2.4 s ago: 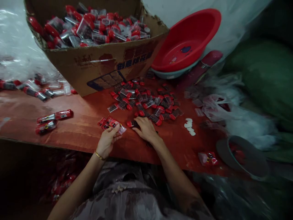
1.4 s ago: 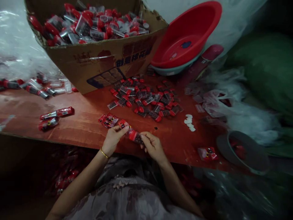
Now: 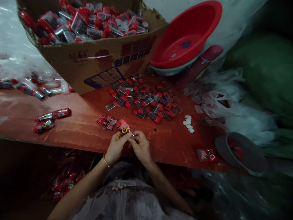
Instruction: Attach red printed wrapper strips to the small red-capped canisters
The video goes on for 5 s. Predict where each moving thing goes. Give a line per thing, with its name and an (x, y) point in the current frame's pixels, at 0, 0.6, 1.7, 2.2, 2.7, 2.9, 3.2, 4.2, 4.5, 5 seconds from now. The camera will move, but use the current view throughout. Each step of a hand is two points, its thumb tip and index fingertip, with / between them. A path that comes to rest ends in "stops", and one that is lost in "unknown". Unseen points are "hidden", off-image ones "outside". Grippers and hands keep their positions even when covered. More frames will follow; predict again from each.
small red-capped canister: (125, 128) hidden (59, 120) stops
red printed wrapper strip: (124, 126) hidden (59, 120) stops
small red-capped canister: hidden (141, 111) hidden (139, 125) (139, 125) (139, 125) (139, 125) (138, 125) (138, 128) (136, 136)
red printed wrapper strip: hidden hidden hidden (113, 119) (110, 111) (115, 108) (117, 112) (118, 122) (117, 123) (121, 125)
left hand: (131, 132)/(131, 132) (66, 117)/(71, 116) (114, 123)/(115, 118) (112, 118)/(114, 114) (109, 114)/(106, 106) (109, 117)/(109, 109) (111, 116)/(111, 111) (120, 119)/(118, 124) (119, 120)/(118, 123) (123, 122)/(121, 126)
right hand: (129, 137)/(131, 136) (138, 114)/(142, 106) (129, 130)/(129, 124) (116, 119)/(119, 117) (115, 114)/(114, 120) (119, 112)/(117, 117) (123, 113)/(123, 120) (139, 128)/(141, 119) (137, 130)/(139, 124) (135, 140)/(138, 133)

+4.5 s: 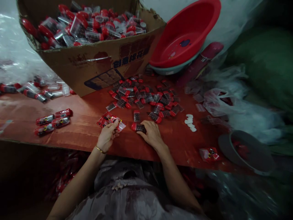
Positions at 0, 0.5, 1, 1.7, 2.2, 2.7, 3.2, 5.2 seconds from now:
small red-capped canister: (139, 128) (136, 137) (135, 134) (130, 134) (132, 130) (129, 131) (130, 131) (127, 128)
red printed wrapper strip: (117, 124) (121, 126) (121, 127) (121, 123) (120, 121) (118, 125) (120, 125) (253, 145)
left hand: (119, 120)/(118, 124) (123, 122)/(121, 126) (127, 126)/(124, 127) (128, 125)/(129, 124) (128, 126)/(132, 125) (126, 125)/(129, 126) (126, 126)/(129, 126) unknown
right hand: (138, 131)/(140, 125) (136, 141)/(138, 133) (133, 138)/(137, 132) (126, 137)/(129, 130) (130, 135)/(129, 131) (127, 136)/(125, 131) (127, 135)/(125, 131) (267, 148)/(282, 152)

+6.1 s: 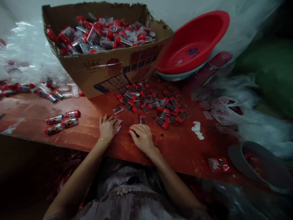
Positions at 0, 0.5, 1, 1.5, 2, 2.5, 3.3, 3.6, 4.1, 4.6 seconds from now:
small red-capped canister: (132, 132) (132, 132) (132, 132) (132, 132) (133, 133) (134, 134) (139, 146) (140, 144) stops
red printed wrapper strip: hidden (116, 119) (118, 115) (124, 115) (121, 122) (120, 126) (132, 133) (132, 134) (131, 134) (129, 131)
left hand: (118, 122)/(117, 119) (115, 118)/(116, 117) (117, 120)/(112, 113) (115, 122)/(113, 115) (125, 125)/(125, 124) (120, 122)/(118, 127) (133, 129)/(130, 133) (133, 131)/(130, 134) (131, 130)/(129, 132) (130, 128)/(127, 131)
right hand: (132, 131)/(129, 130) (131, 131)/(128, 131) (122, 118)/(123, 125) (128, 115)/(130, 123) (127, 125)/(123, 127) (134, 139)/(137, 128) (144, 144)/(141, 152) (144, 140)/(141, 150) (143, 141)/(138, 147) (142, 149)/(139, 136)

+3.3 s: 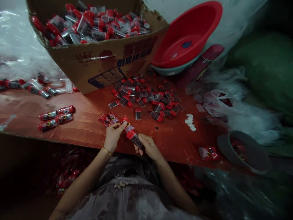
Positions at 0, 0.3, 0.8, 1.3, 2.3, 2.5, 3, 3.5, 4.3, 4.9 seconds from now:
small red-capped canister: (135, 139) (135, 137) (133, 136) (134, 135) (133, 134) (134, 133) (133, 130) stops
red printed wrapper strip: (127, 125) (127, 127) (126, 127) (124, 124) (122, 123) (123, 124) (125, 119) (122, 117) (125, 119) (125, 119)
left hand: (127, 122)/(125, 126) (128, 123)/(125, 127) (125, 122)/(124, 125) (125, 121)/(122, 125) (123, 120)/(122, 124) (126, 123)/(125, 124) (129, 124)/(128, 126) (125, 124)/(129, 128) (129, 129)/(128, 125) (128, 125)/(126, 125)
right hand: (138, 135)/(136, 144) (139, 132)/(135, 141) (138, 133)/(133, 139) (136, 140)/(134, 129) (136, 139)/(134, 129) (136, 138)/(134, 128) (133, 135)/(134, 124) (130, 134)/(132, 123) stops

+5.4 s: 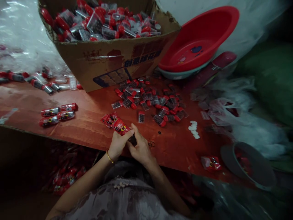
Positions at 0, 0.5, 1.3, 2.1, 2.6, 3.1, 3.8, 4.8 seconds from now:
small red-capped canister: (130, 136) (131, 133) (131, 125) (130, 127) (110, 122) (76, 123) (74, 118) (74, 118)
red printed wrapper strip: (122, 128) (125, 127) (130, 121) (127, 123) (108, 120) (76, 123) (74, 118) (74, 118)
small red-capped canister: (141, 117) (141, 117) (141, 117) (141, 117) (141, 117) (139, 121) stops
left hand: (134, 130)/(133, 130) (137, 132)/(136, 134) (137, 130)/(139, 128) (131, 124)/(133, 126) (114, 123)/(116, 123) (79, 126)/(76, 130) (111, 119)/(109, 113) (118, 121)/(120, 116)
right hand: (128, 140)/(132, 123) (129, 138)/(136, 122) (136, 132)/(133, 135) (133, 137)/(133, 133) (117, 128)/(122, 131) (141, 127)/(140, 120) (141, 129)/(140, 121) (121, 120)/(122, 121)

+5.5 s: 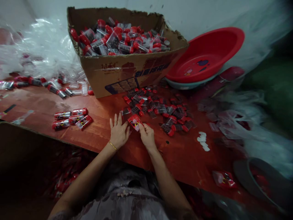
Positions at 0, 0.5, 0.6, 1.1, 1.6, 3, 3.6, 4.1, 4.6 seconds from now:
small red-capped canister: (148, 129) (148, 129) (148, 129) (149, 129) (151, 139) (143, 140) (134, 134) (106, 125) (80, 116)
red printed wrapper strip: (135, 122) (135, 128) (132, 130) (131, 127) (131, 129) (132, 131) (128, 131) (104, 124) (80, 116)
small red-capped canister: hidden hidden hidden hidden hidden (171, 130) (171, 130) (168, 128) (152, 134)
left hand: (128, 127)/(128, 123) (135, 125)/(135, 133) (139, 131)/(135, 134) (137, 127)/(132, 131) (135, 129)/(131, 133) (142, 135)/(140, 134) (141, 135)/(140, 135) (91, 113)/(96, 114) (130, 122)/(130, 119)
right hand: (140, 124)/(139, 131) (141, 130)/(138, 134) (139, 132)/(136, 135) (146, 132)/(152, 127) (150, 143)/(151, 134) (141, 145)/(142, 136) (140, 140)/(141, 137) (164, 130)/(164, 125) (153, 136)/(149, 131)

